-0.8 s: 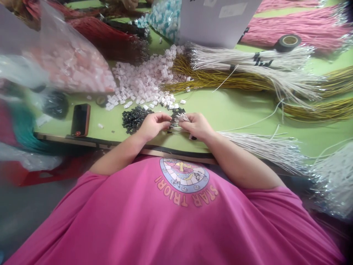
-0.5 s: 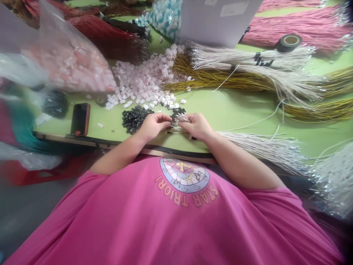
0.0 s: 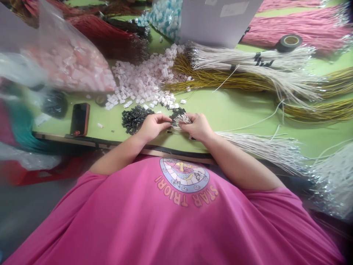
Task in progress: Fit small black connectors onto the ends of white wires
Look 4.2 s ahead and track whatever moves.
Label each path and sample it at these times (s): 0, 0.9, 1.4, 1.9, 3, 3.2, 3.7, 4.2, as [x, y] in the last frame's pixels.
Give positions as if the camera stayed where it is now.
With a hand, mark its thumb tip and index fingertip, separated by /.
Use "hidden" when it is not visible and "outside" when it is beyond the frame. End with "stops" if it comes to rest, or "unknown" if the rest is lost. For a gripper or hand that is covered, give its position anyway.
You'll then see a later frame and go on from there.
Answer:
left hand: [172, 125]/[172, 122] [175, 127]/[174, 125] [161, 113]/[163, 112] [162, 106]/[163, 105] [174, 125]/[174, 123] stops
right hand: [180, 124]/[180, 125] [180, 126]/[183, 128] [180, 126]/[181, 128] [184, 126]/[185, 128] [182, 126]/[183, 127] [182, 124]/[185, 128] [181, 124]/[187, 128] [183, 125]/[188, 129]

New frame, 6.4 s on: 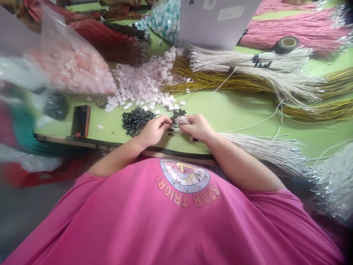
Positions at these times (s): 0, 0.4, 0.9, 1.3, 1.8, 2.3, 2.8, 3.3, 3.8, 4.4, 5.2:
left hand: [170, 125]/[171, 125] [170, 126]/[171, 125] [170, 128]/[171, 128] [165, 111]/[170, 109] [169, 119]/[171, 120] [173, 125]/[176, 125] [173, 124]/[176, 126] [176, 128]/[175, 133] [160, 121]/[162, 120] [164, 123]/[165, 121] [172, 126]/[173, 124]
right hand: [181, 127]/[184, 129] [181, 127]/[184, 130] [179, 125]/[183, 129] [181, 125]/[179, 125] [182, 129]/[182, 129] [181, 127]/[184, 130] [181, 125]/[186, 130] [178, 129]/[177, 131] [179, 129]/[179, 130] [181, 130]/[182, 131] [181, 126]/[183, 130]

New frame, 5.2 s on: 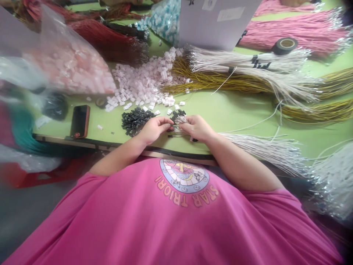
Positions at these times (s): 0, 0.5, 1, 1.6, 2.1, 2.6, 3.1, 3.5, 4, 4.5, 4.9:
left hand: [172, 126]/[173, 124] [174, 130]/[175, 128] [176, 129]/[177, 127] [165, 121]/[169, 118] [169, 123]/[170, 123] [172, 127]/[173, 127] [174, 129]/[175, 128] [174, 128]/[176, 128] [171, 135]/[172, 134] [160, 120]/[159, 122] [163, 118]/[163, 118]

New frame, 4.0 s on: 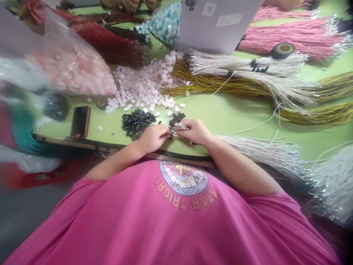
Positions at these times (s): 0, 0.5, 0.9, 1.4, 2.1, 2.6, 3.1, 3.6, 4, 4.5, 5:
left hand: [171, 136]/[172, 136] [160, 121]/[159, 123] [163, 120]/[163, 120] [171, 127]/[172, 126] [173, 131]/[174, 131] [158, 123]/[159, 121] [170, 130]/[171, 129] [174, 131]/[176, 130] [173, 130]/[176, 129] [174, 132]/[178, 131] [176, 132]/[179, 131]

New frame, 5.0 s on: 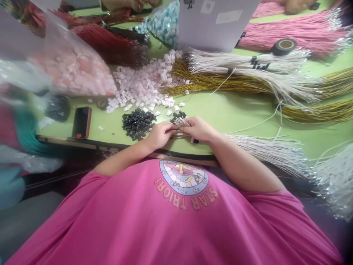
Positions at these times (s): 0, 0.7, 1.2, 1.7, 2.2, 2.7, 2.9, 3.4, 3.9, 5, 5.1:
left hand: [176, 131]/[179, 130] [158, 123]/[156, 118] [167, 127]/[169, 125] [171, 129]/[170, 127] [174, 131]/[174, 130] [157, 125]/[158, 123] [150, 116]/[150, 114] [156, 120]/[153, 118] [177, 129]/[173, 130] [177, 132]/[177, 129] [177, 131]/[177, 130]

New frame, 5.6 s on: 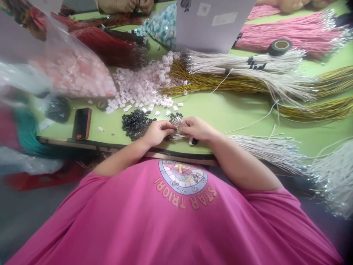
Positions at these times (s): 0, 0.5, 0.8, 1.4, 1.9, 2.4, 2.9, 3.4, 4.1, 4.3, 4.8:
left hand: [176, 132]/[175, 130] [164, 135]/[166, 133] [154, 119]/[156, 119] [168, 126]/[169, 125] [169, 128]/[170, 126] [168, 129]/[170, 126] [169, 128]/[171, 125] [170, 129]/[172, 126] [170, 129]/[171, 126] [170, 130]/[172, 126] [172, 132]/[174, 129]

